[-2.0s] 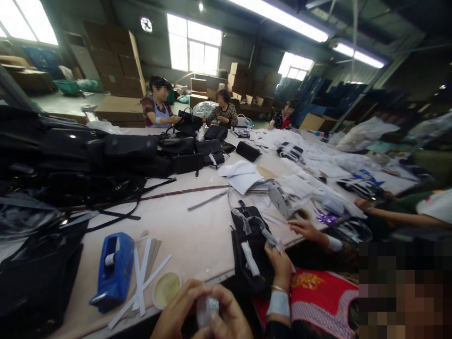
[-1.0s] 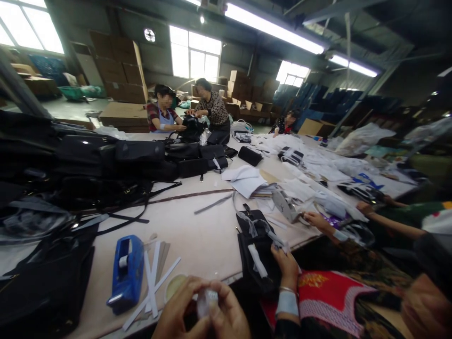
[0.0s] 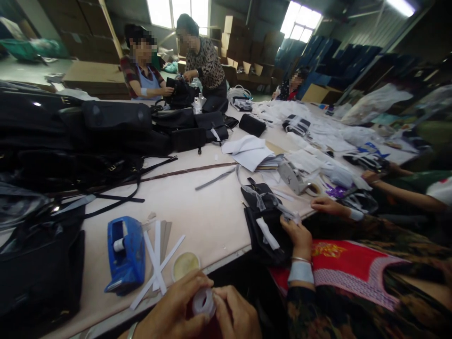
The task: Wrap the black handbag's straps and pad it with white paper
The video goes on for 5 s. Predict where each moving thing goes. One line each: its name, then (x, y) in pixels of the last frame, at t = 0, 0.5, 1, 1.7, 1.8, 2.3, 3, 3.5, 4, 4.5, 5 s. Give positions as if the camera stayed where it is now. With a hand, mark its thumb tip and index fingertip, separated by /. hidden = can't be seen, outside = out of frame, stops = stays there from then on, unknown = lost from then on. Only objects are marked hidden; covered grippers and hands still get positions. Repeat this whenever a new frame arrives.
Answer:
full clear tape roll: (203, 303) (170, 304) (146, 324) (137, 338) outside outside outside outside outside outside outside
left hand: (200, 314)/(214, 290) (164, 314)/(179, 292) (137, 324)/(152, 309) outside/(141, 325) outside/(142, 326) outside/(142, 331) outside outside outside outside outside
right hand: (218, 298)/(211, 305) (180, 302)/(179, 303) (157, 325)/(153, 326) (149, 336)/outside (149, 338)/outside outside outside outside outside outside outside

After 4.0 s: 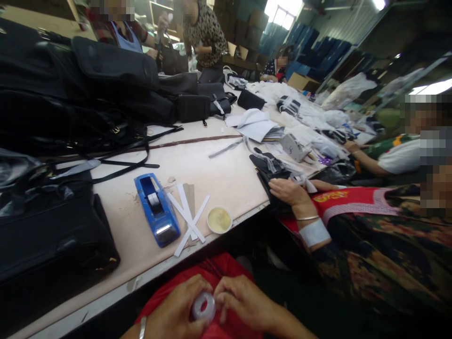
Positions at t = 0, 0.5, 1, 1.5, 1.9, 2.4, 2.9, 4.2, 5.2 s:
full clear tape roll: (204, 307) (206, 300) (204, 307) (204, 313) (202, 305) (205, 308) (205, 311) (244, 220) (244, 179)
left hand: (199, 321)/(213, 307) (200, 311)/(214, 287) (200, 318)/(212, 297) (201, 325)/(213, 313) (200, 318)/(210, 301) (206, 318)/(211, 300) (206, 321)/(213, 304) (237, 224)/(235, 206) (237, 186)/(235, 178)
right hand: (223, 300)/(216, 307) (222, 299)/(216, 301) (220, 306)/(216, 307) (223, 307)/(221, 307) (231, 302)/(226, 302) (222, 310)/(217, 310) (224, 312)/(219, 313) (242, 227)/(234, 225) (241, 191)/(237, 192)

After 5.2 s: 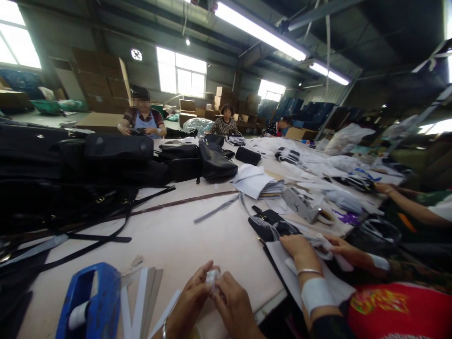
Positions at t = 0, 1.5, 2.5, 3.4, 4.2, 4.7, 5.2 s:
full clear tape roll: (213, 280) hidden (220, 289) stops
nearly empty white tape roll: (79, 315) (79, 315) (78, 302) (74, 310) (62, 308) outside hidden
black tape dispenser spindle: hidden hidden hidden (46, 323) (24, 324) outside hidden
right hand: (216, 292)/(212, 292) outside (67, 319)/(64, 309) (60, 326)/(59, 309) (33, 337)/(26, 323) outside outside

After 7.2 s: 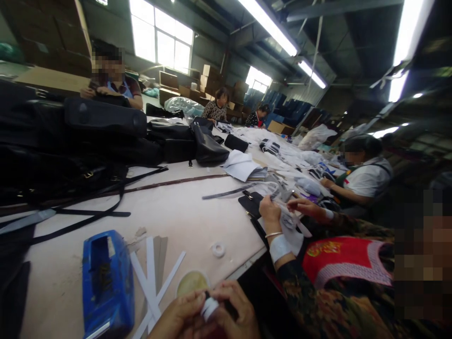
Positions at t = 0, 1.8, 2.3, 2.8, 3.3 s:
full clear tape roll: (218, 250) (218, 250) (216, 250) (218, 251) (209, 269)
black tape dispenser spindle: (213, 315) hidden hidden (187, 276) (191, 273)
right hand: (215, 314)/(211, 303) (229, 240)/(225, 235) (221, 245)/(218, 241) (223, 244)/(218, 241) (215, 262)/(205, 257)

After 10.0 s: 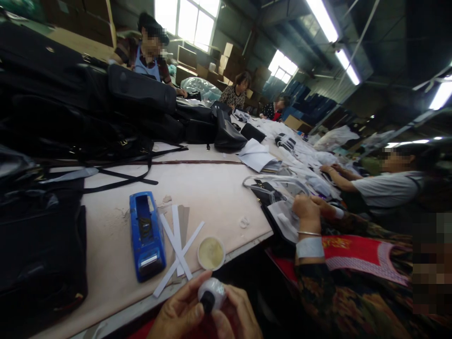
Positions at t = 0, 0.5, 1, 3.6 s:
full clear tape roll: (213, 294) (204, 318) (202, 323) (197, 323)
black tape dispenser spindle: (208, 301) (201, 326) (199, 330) (193, 329)
left hand: (200, 305)/(209, 275) (193, 331)/(202, 303) (196, 329)/(203, 312) (190, 322)/(198, 303)

